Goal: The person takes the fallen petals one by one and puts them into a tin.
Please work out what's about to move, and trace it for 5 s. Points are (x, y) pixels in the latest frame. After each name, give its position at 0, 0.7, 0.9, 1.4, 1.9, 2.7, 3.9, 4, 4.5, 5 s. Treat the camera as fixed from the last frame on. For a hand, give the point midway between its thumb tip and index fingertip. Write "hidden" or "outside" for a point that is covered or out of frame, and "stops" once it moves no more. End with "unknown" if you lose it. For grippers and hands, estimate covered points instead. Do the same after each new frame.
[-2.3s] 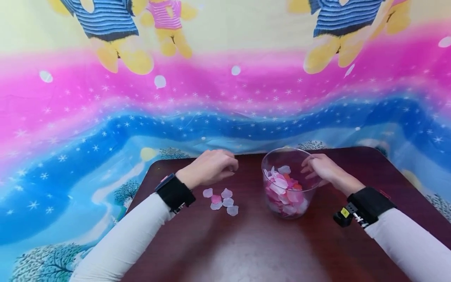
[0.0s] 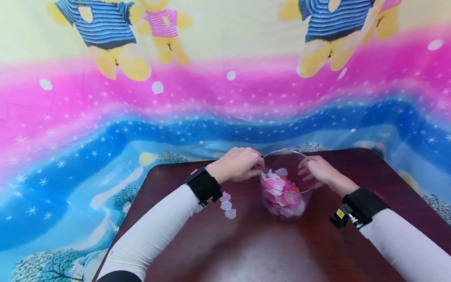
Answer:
small pale pink petal: (205, 196) (205, 196) (204, 196) (206, 200) (242, 170) hidden hidden hidden hidden hidden
pale pink petal: (225, 197) (225, 197) (225, 197) (225, 197) (225, 197) (225, 197) (233, 171) (247, 166) (270, 173) hidden
left hand: (262, 173) (208, 191) (207, 198) (207, 201) (242, 174) (256, 175) (233, 175) (245, 170) (273, 177) (229, 196)

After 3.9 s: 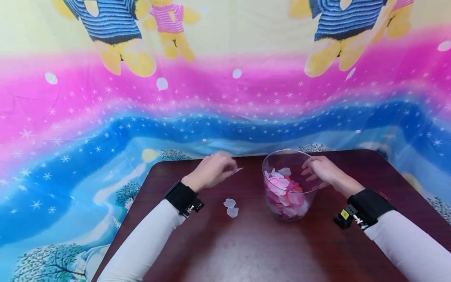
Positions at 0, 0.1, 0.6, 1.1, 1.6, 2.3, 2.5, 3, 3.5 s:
pale pink petal: (237, 170) (251, 165) (275, 173) hidden hidden hidden hidden hidden hidden
whitish petal: (229, 203) (229, 203) (229, 203) (229, 203) (230, 203) (274, 172) hidden hidden hidden
pale lilac petal: (233, 212) (233, 212) (233, 212) (233, 212) (233, 212) (233, 212) (233, 212) (233, 212) (252, 200)
left hand: (237, 174) (250, 169) (278, 177) (232, 196) (227, 208) (274, 175) (273, 178) (239, 197) (245, 199)

